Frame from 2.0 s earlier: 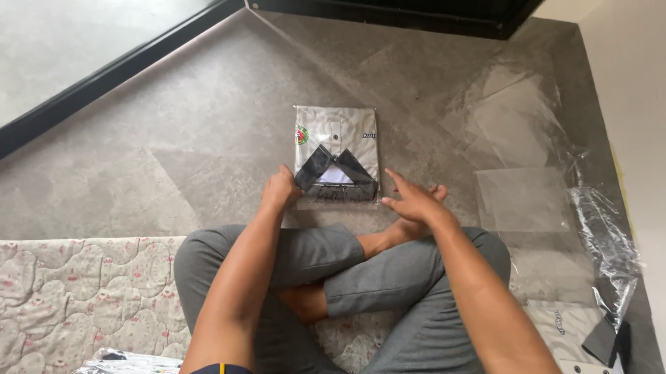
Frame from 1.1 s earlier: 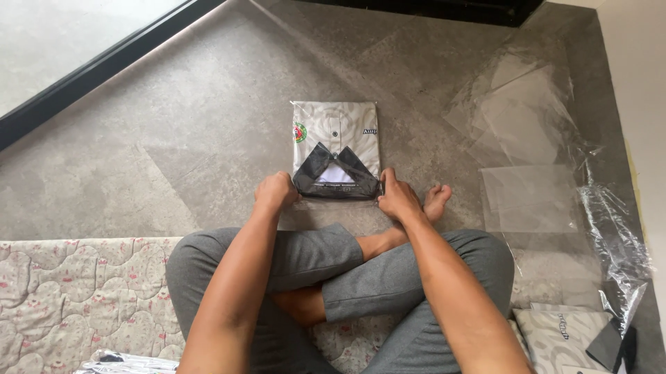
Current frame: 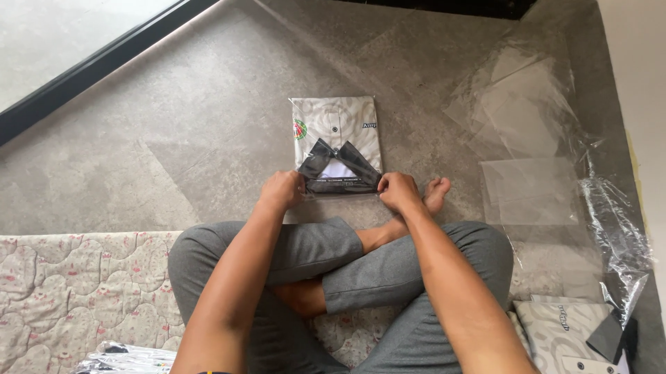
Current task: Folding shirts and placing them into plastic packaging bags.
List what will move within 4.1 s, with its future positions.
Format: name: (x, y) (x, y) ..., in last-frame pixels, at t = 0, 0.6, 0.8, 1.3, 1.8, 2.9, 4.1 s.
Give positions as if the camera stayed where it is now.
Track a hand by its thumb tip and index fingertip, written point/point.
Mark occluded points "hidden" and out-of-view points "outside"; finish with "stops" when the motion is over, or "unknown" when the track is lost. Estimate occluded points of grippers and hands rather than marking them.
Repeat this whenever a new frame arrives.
folded polo shirt in clear plastic bag: (336, 146) (336, 146) (337, 146) (332, 142) (333, 144) (356, 144) (343, 160)
left hand: (298, 199)/(299, 193) (298, 204)/(284, 186) (305, 187)/(286, 169) (353, 200)/(353, 173) (360, 181)/(348, 167) (357, 158)/(362, 143) (304, 188)/(294, 186)
right hand: (385, 194)/(379, 193) (378, 184)/(388, 173) (380, 184)/(391, 172) (370, 185)/(374, 179) (355, 199)/(354, 190) (371, 164)/(353, 169) (377, 181)/(389, 170)

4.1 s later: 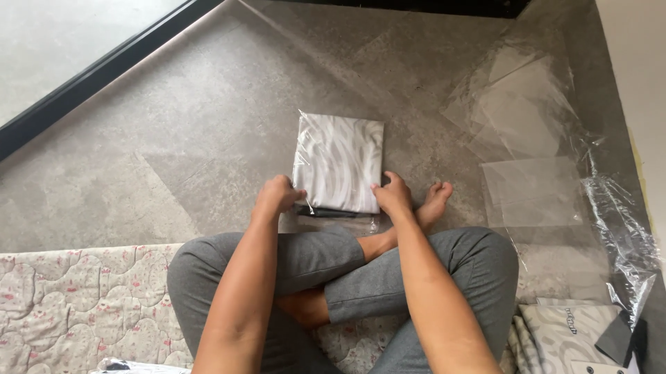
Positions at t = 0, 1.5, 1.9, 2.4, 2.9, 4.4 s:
folded polo shirt in clear plastic bag: (338, 165) (335, 139) (333, 136) (332, 133) (331, 132) (328, 138)
left hand: (300, 194)/(290, 193) (324, 218)/(318, 211) (316, 215)/(314, 194) (318, 217)/(308, 185) (319, 212)/(306, 183) (310, 202)/(304, 189)
right hand: (373, 186)/(385, 174) (339, 208)/(330, 189) (333, 199)/(322, 182) (309, 180)/(307, 172) (308, 180)/(306, 167) (309, 190)/(307, 177)

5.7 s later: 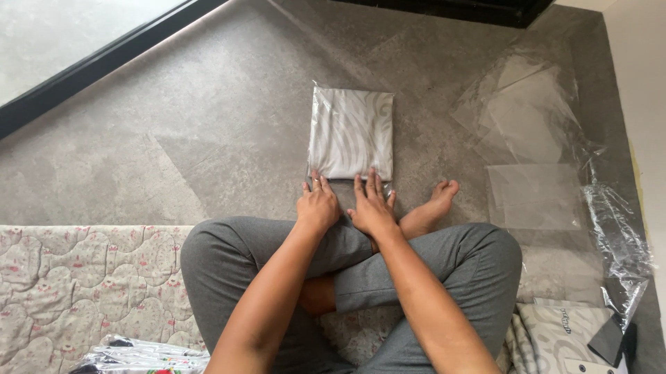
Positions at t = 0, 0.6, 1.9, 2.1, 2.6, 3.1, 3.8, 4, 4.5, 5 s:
left hand: (338, 213)/(318, 180) (324, 201)/(318, 185) (313, 175)/(297, 161) (306, 166)/(292, 162) (307, 181)/(303, 179) (301, 181)/(309, 181) (301, 185)/(310, 183) (310, 188)/(312, 186) (307, 179)/(303, 180) (307, 173)/(305, 174)
right hand: (350, 211)/(359, 177) (340, 208)/(322, 179) (360, 181)/(359, 179) (386, 183)/(404, 168) (399, 187)/(404, 173) (393, 192)/(385, 184) (389, 193)/(387, 182) (389, 184)/(388, 180) (393, 179)/(393, 175) (391, 171)/(393, 171)

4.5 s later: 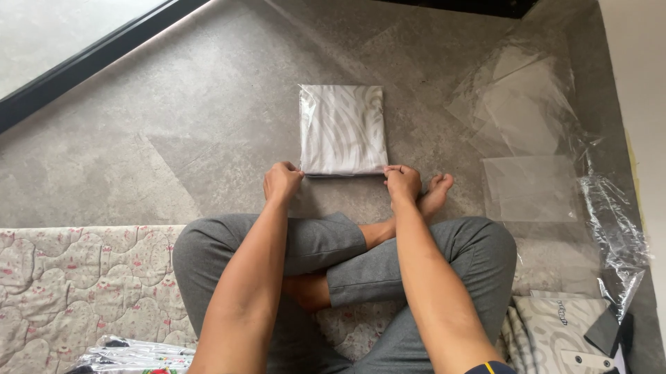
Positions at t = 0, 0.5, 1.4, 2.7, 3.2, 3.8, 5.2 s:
folded polo shirt in clear plastic bag: (342, 131) (342, 128) (344, 128) (347, 130) (352, 156) (340, 158) (335, 152)
left hand: (300, 173)/(296, 175) (299, 168)/(298, 169) (299, 164)/(299, 159) (311, 166)/(308, 159) (312, 162)/(303, 160) (301, 107)/(293, 109) (345, 133)/(332, 108)
right hand: (386, 171)/(386, 168) (384, 163)/(386, 164) (391, 160)/(392, 164) (381, 174)/(383, 165) (399, 170)/(400, 167) (385, 112)/(380, 123) (337, 131)/(340, 116)

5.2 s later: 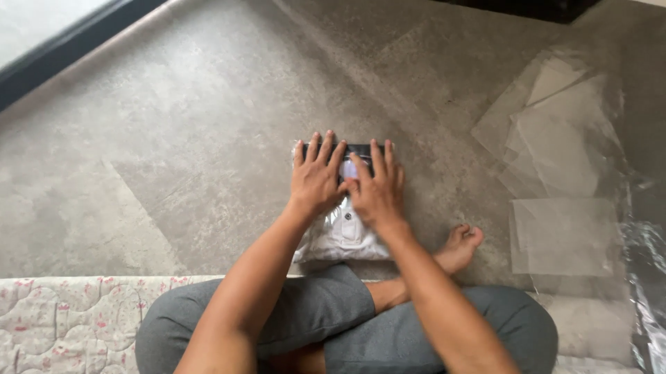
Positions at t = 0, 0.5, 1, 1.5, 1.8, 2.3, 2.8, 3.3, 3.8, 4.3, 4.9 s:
left hand: (359, 182)/(342, 142) (360, 178)/(341, 137) (359, 178)/(340, 137) (356, 179)/(340, 141) (355, 179)/(339, 140) (353, 179)/(338, 140) (357, 178)/(341, 139) (360, 178)/(343, 138) (310, 145)/(301, 132) (305, 158)/(299, 149) (302, 152)/(296, 149)
right hand: (349, 178)/(354, 156) (339, 188)/(363, 154) (336, 190)/(365, 159) (311, 232)/(340, 186) (307, 240)/(336, 185) (306, 235)/(334, 183) (342, 210)/(362, 168) (348, 203)/(365, 173) (380, 151)/(372, 131) (382, 155)/(382, 145) (389, 148)/(392, 150)

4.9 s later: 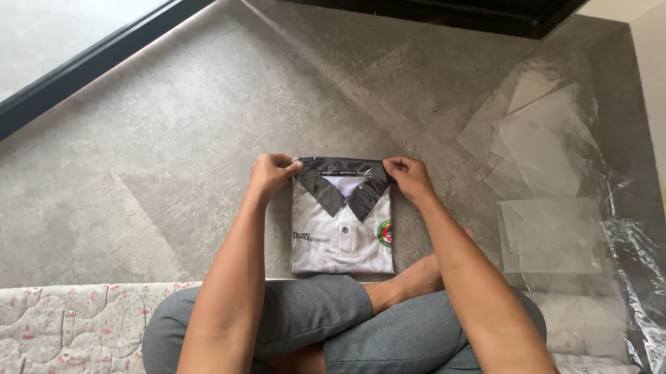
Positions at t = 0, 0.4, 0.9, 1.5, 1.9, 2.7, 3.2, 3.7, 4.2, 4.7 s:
folded polo shirt in clear plastic bag: (342, 215) (344, 213) (336, 208) outside outside outside outside stops
left hand: (299, 168)/(293, 165) (300, 164)/(294, 165) (285, 158)/(283, 168) outside outside outside outside outside outside outside
right hand: (383, 162)/(386, 164) (380, 162)/(382, 167) (382, 151)/(379, 166) (175, 292)/(173, 290) outside outside outside outside outside outside

